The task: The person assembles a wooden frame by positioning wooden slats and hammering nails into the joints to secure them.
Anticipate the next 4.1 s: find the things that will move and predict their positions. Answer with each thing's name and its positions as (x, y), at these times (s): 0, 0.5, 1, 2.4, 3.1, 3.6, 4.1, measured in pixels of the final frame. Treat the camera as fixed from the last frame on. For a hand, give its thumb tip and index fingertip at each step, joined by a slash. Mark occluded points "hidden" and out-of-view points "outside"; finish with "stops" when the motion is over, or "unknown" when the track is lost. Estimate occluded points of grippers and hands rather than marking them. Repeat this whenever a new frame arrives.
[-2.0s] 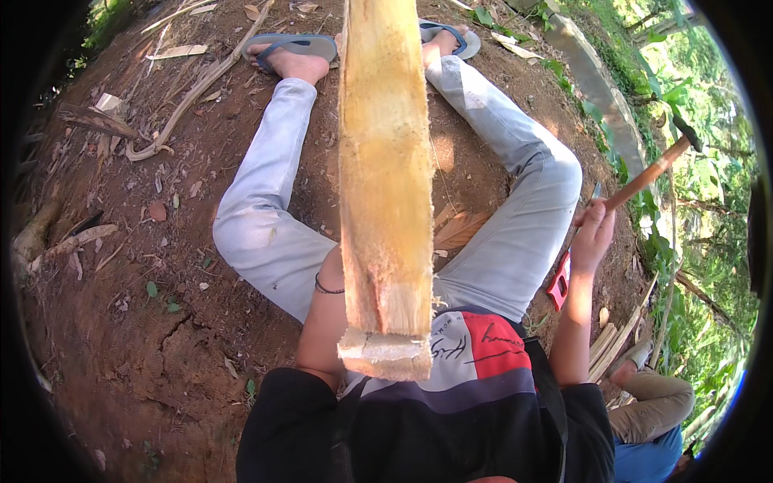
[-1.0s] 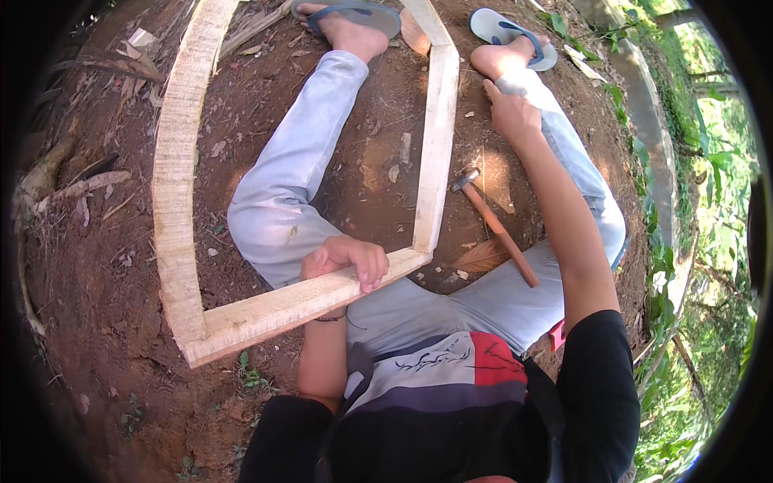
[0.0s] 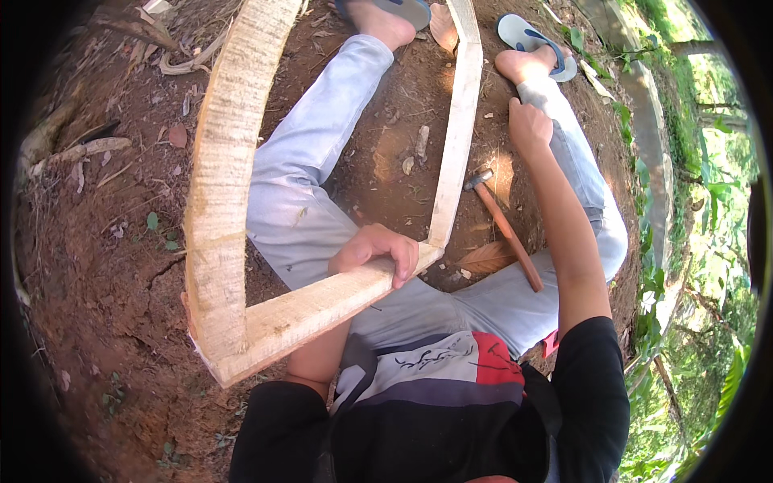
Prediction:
rectangular wooden frame: (338, 181) (338, 175) (335, 156) (394, 85) (366, 82) stops
hammer with wooden handle: (504, 227) (504, 227) (504, 227) (504, 227) (487, 188) (488, 199) (486, 191)
left hand: (360, 247)/(398, 280) (362, 248)/(399, 280) (358, 251)/(395, 280) (408, 218)/(427, 245) (381, 205)/(414, 240) stops
right hand: (519, 111)/(519, 112) (519, 119)/(520, 121) (537, 111)/(536, 114) (518, 151)/(524, 141) (489, 172)/(496, 158) stops

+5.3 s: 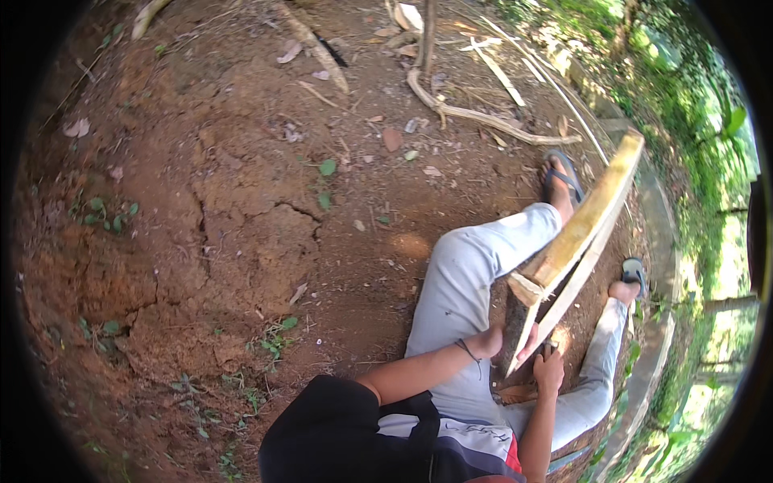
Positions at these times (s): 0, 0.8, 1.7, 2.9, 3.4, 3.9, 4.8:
rectangular wooden frame: (574, 248) (591, 295) (609, 295) (621, 354) (583, 352) (584, 344) (577, 340)
hammer with wooden handle: (547, 360) (557, 356) (597, 381) (501, 471) (504, 465) stops
left hand: (526, 314)/(524, 348) (541, 362)/(531, 391) (562, 354)/(535, 392) (574, 358)/(547, 367) (546, 349)/(526, 340) (541, 364)/(520, 353) (526, 380)/(513, 356)
right hand: (540, 357)/(557, 351) (529, 354)/(537, 354) (569, 379)/(585, 372) (488, 460)/(504, 462) (490, 460)/(500, 464) stops

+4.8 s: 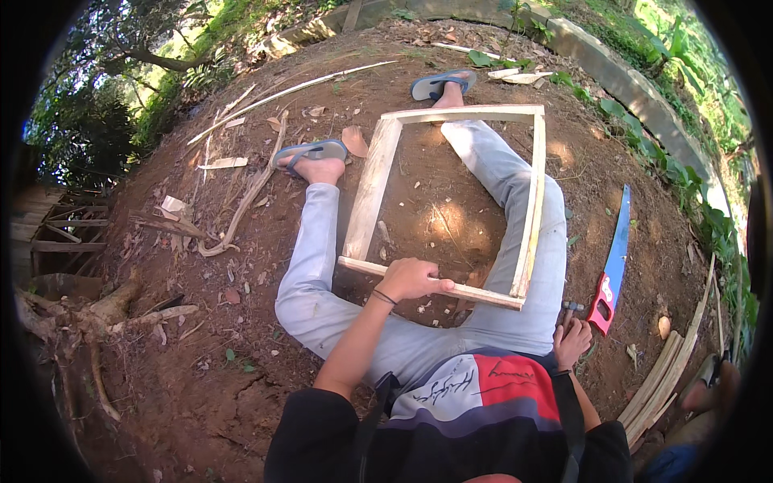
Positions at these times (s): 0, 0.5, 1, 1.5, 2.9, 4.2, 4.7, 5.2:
rectangular wooden frame: (447, 203) (448, 202) (450, 198) (449, 198) (456, 197) (430, 212) (419, 210) (419, 210)
left hand: (450, 286)/(427, 282) (448, 284)/(428, 281) (449, 283)/(426, 280) (444, 281)/(426, 279) (423, 262)/(406, 270) (384, 245)/(376, 261) (377, 255)/(375, 266) (305, 286)/(301, 281)
right hand: (562, 328)/(576, 319) (561, 328)/(575, 320) (560, 329)/(574, 320) (558, 329)/(572, 321) (558, 326)/(571, 319) (606, 425)/(607, 422) (611, 376)/(612, 374) (561, 323)/(558, 323)

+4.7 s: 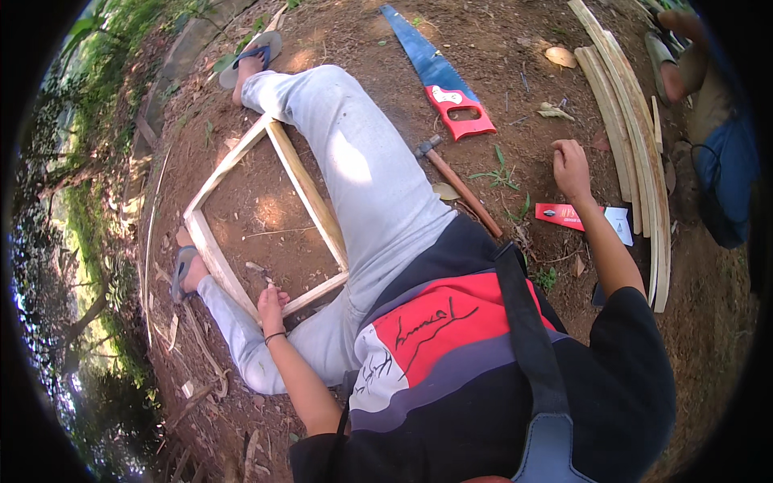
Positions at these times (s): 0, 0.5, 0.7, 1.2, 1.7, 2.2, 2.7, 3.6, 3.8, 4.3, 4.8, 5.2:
black smartphone: (600, 293) (600, 293) (600, 293) (600, 293) (600, 293) hidden hidden hidden hidden (728, 123) hidden hidden
left hand: (269, 285)/(280, 291) (200, 374)/(201, 372) (178, 333)/(168, 321) (248, 180)/(199, 182) (308, 151)/(279, 130) (301, 161)/(278, 147) (308, 164)/(290, 152) (304, 169)/(298, 163) (306, 171)/(300, 161) (300, 178)/(295, 167) (292, 180)/(289, 172) (292, 180)/(290, 171)
right hand: (559, 152)/(558, 149) (436, 172)/(435, 173) (467, 188)/(465, 184) (518, 221)/(516, 219) (602, 236)/(606, 239) (701, 158)/(703, 156) (720, 136)/(720, 128) (699, 191)/(697, 182) (666, 250)/(664, 244) (714, 141)/(712, 111) unknown

